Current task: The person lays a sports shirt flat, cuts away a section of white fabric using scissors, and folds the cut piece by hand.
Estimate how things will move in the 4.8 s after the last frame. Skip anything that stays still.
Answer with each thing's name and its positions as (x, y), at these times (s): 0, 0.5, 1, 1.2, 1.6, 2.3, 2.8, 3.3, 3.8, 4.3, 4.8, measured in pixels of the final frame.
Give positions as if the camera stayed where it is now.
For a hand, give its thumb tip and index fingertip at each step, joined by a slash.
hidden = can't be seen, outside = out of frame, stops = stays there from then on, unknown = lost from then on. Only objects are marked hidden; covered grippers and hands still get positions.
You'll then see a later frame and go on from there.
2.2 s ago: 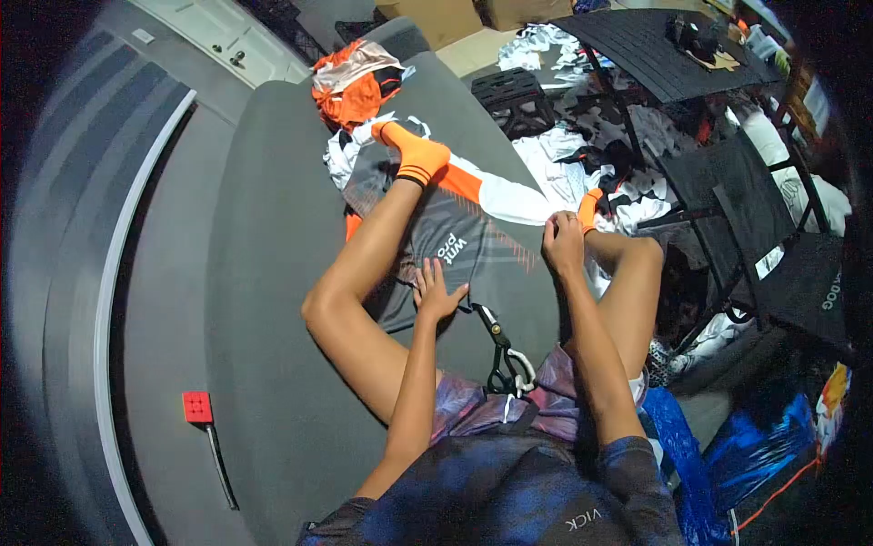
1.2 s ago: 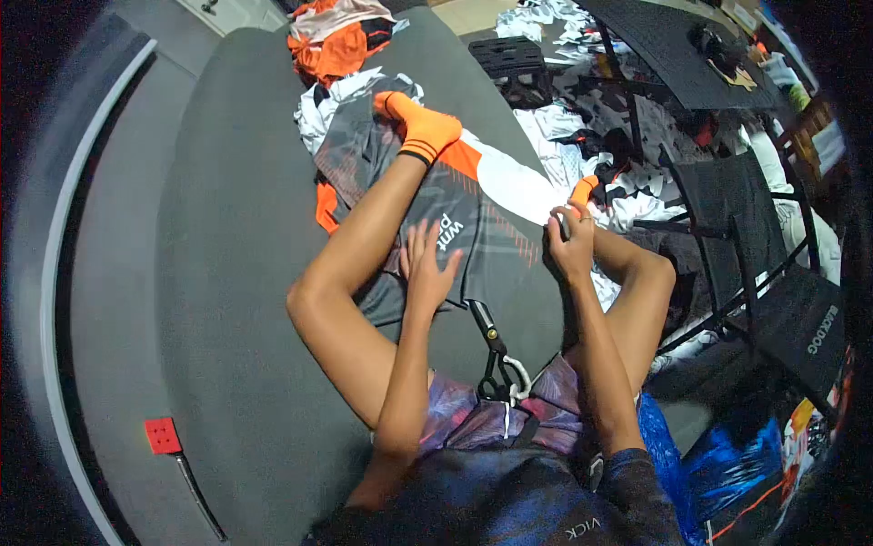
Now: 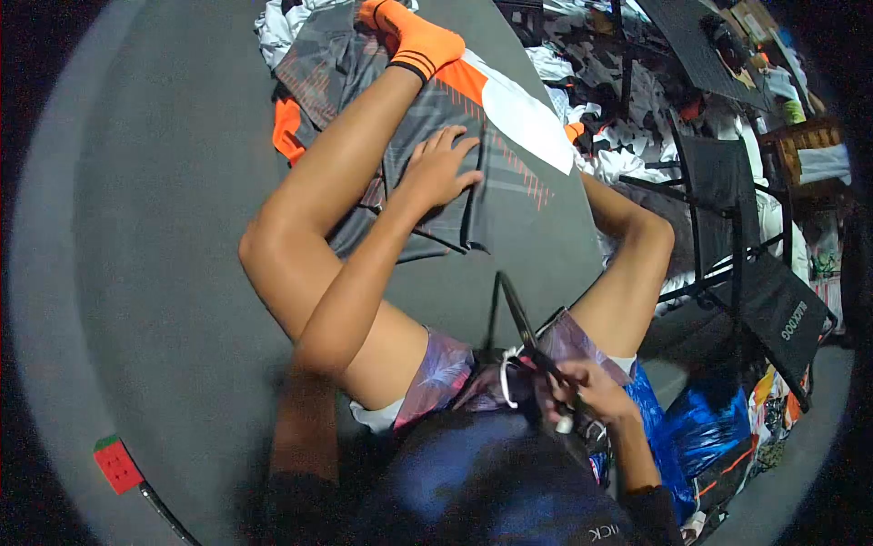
large black tailor's scissors: (535, 355) (558, 215) (537, 185) (534, 179) (529, 181) (528, 185) (527, 182) (525, 181) (522, 180) (518, 177) (509, 176)
left hand: (478, 174)/(473, 142) (477, 113)/(483, 97) (474, 122)/(504, 92) stops
right hand: (559, 394)/(561, 390) (569, 251)/(569, 261) (538, 210)/(564, 220) (534, 206)/(560, 215) (525, 207)/(552, 218) (522, 210)/(548, 221) (522, 208)/(549, 222) (517, 203)/(545, 220) (516, 203)/(541, 221) (510, 198)/(533, 217) (498, 195)/(519, 217)

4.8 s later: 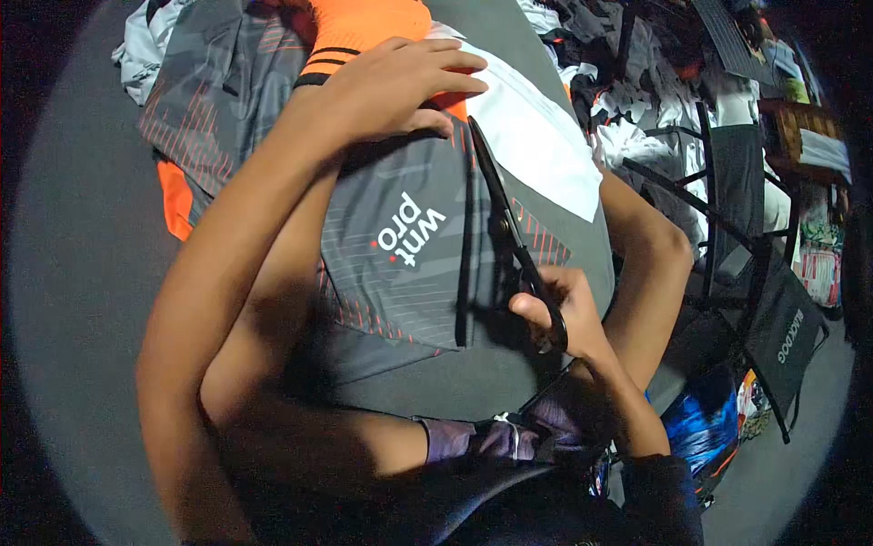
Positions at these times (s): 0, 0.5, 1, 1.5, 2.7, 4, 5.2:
large black tailor's scissors: (518, 246) (514, 244) (508, 260) (500, 247) (468, 238) (453, 228) (498, 450)
left hand: (446, 124)/(486, 80) (442, 130)/(486, 79) (441, 127)/(486, 79) (446, 127)/(484, 83) (448, 130)/(479, 69) (447, 129)/(475, 56) (459, 219)/(416, 120)
right hand: (508, 303)/(534, 317) (504, 304)/(535, 318) (498, 311)/(517, 326) (481, 296)/(504, 316) (445, 277)/(463, 311) (424, 267)/(442, 307) (488, 464)/(490, 471)

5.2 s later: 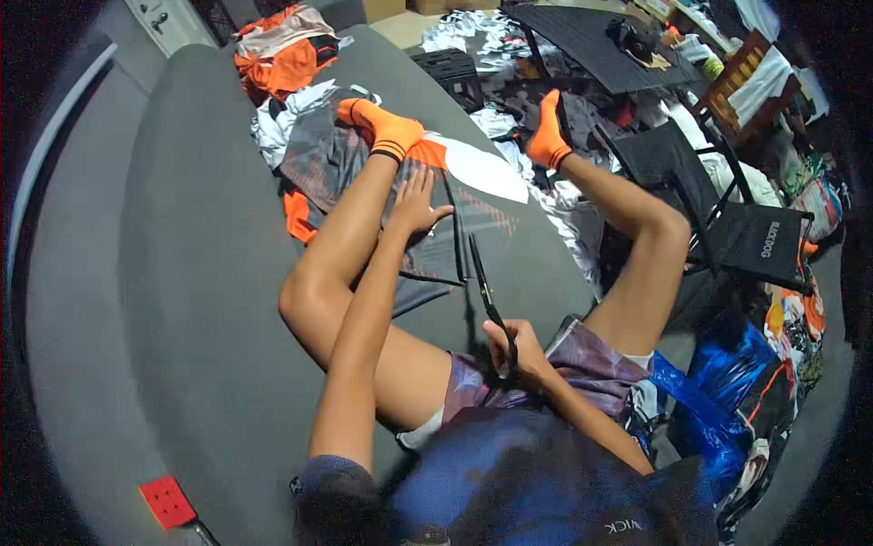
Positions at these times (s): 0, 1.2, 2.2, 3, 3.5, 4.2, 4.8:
large black tailor's scissors: (491, 311) (462, 225) (462, 214) (457, 204) (453, 202) (446, 200) (443, 199)
left hand: (451, 211)/(425, 168) (449, 182)/(427, 148) (447, 174)/(435, 144) (441, 174)/(433, 148) stops
right hand: (487, 322)/(496, 350) (461, 233)/(474, 266) (456, 223)/(471, 254) (450, 211)/(467, 241) (447, 205)/(458, 239) (434, 205)/(451, 236) (434, 204)/(448, 237)

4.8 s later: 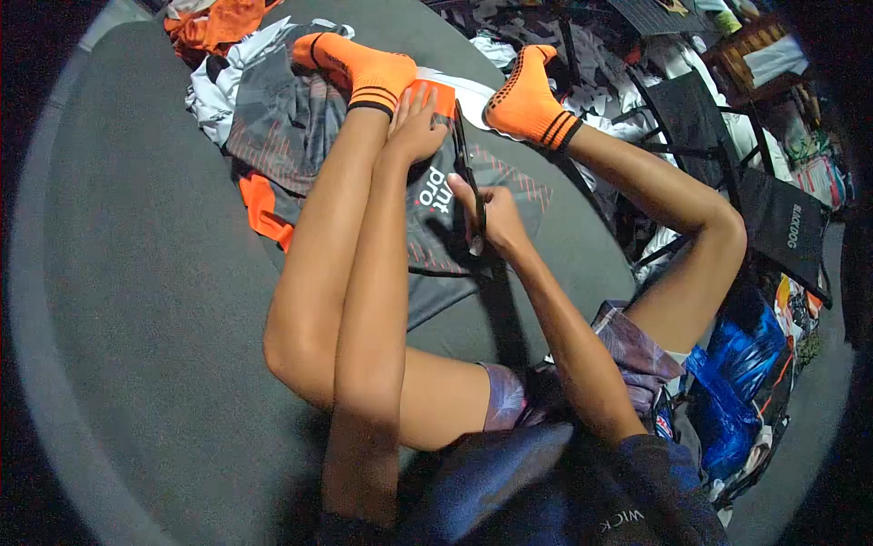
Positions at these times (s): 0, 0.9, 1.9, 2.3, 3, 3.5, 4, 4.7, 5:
large black tailor's scissors: (464, 171) (461, 165) (455, 160) (453, 151) (453, 143) (473, 159) (527, 268) (519, 302) (512, 316)
right hand: (453, 180)/(473, 223) (442, 169)/(460, 215) (439, 164)/(452, 210) (438, 154)/(450, 200) (435, 144)/(446, 185) (460, 168)/(472, 214) (525, 295)/(540, 313) (519, 344)/(546, 327) (527, 368)/(546, 347)

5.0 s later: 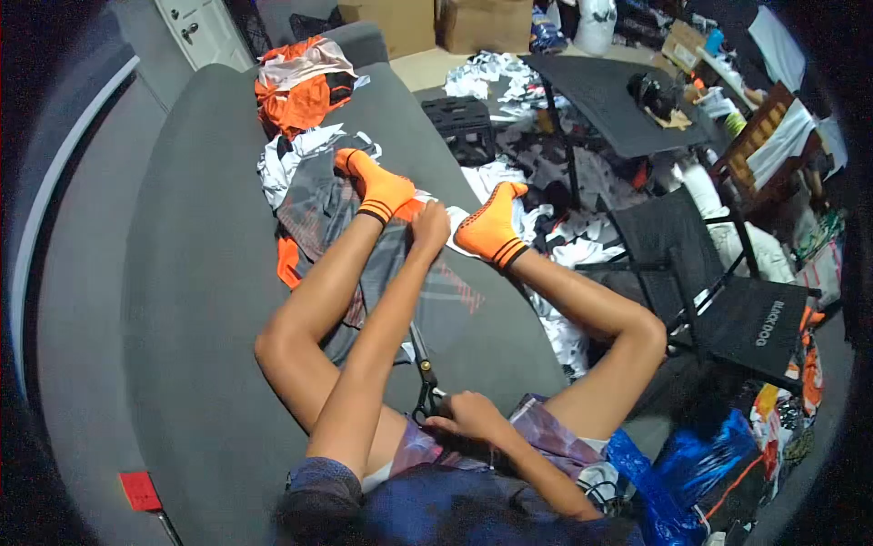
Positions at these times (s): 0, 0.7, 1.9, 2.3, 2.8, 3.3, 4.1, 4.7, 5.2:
large black tailor's scissors: (427, 377) (428, 389) (420, 354) (430, 347) (425, 317) (419, 295) (406, 283) stops
white fabric piece: (457, 229) (457, 229) (457, 229) (457, 229) (457, 229) (457, 229) (457, 229) (482, 259) (458, 319)
left hand: (443, 213)/(439, 212) (413, 246)/(421, 242) (414, 314)/(392, 313) (432, 321)/(410, 323) (423, 264)/(409, 274) (414, 245)/(406, 251) (419, 267)/(420, 268) (386, 293)/(388, 295) (441, 302)/(438, 296)
right hand: (432, 420)/(457, 413) (573, 361)/(574, 364) (579, 341)/(590, 325) (582, 346)/(592, 331) (575, 354)/(584, 342) (571, 346)/(579, 337) (440, 265)/(439, 241) (483, 277)/(482, 267) (452, 285)/(453, 298)

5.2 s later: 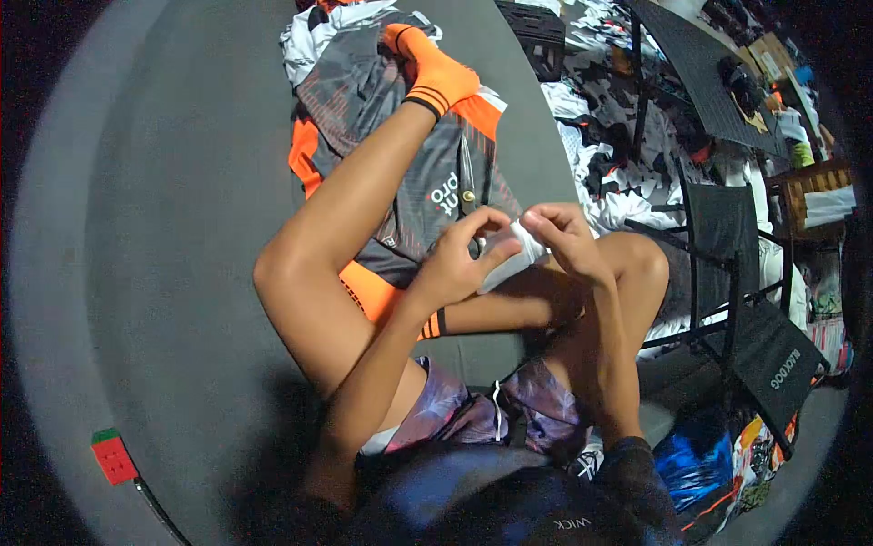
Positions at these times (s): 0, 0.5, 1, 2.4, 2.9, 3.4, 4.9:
white fabric piece: (509, 255) (497, 251) (522, 266) (518, 272) (501, 266) (468, 236) (505, 250)
left hand: (512, 240)/(506, 229) (512, 249)/(505, 257) (511, 247)/(519, 262) (521, 248)/(513, 267) (510, 237)/(504, 258) (452, 197)/(457, 191) (513, 236)/(513, 232)
right hand: (527, 219)/(522, 235) (518, 236)/(517, 253) (552, 223)/(551, 242) (551, 228)/(553, 253) (517, 251)/(525, 266) (515, 245)/(527, 247) (533, 243)/(526, 225)

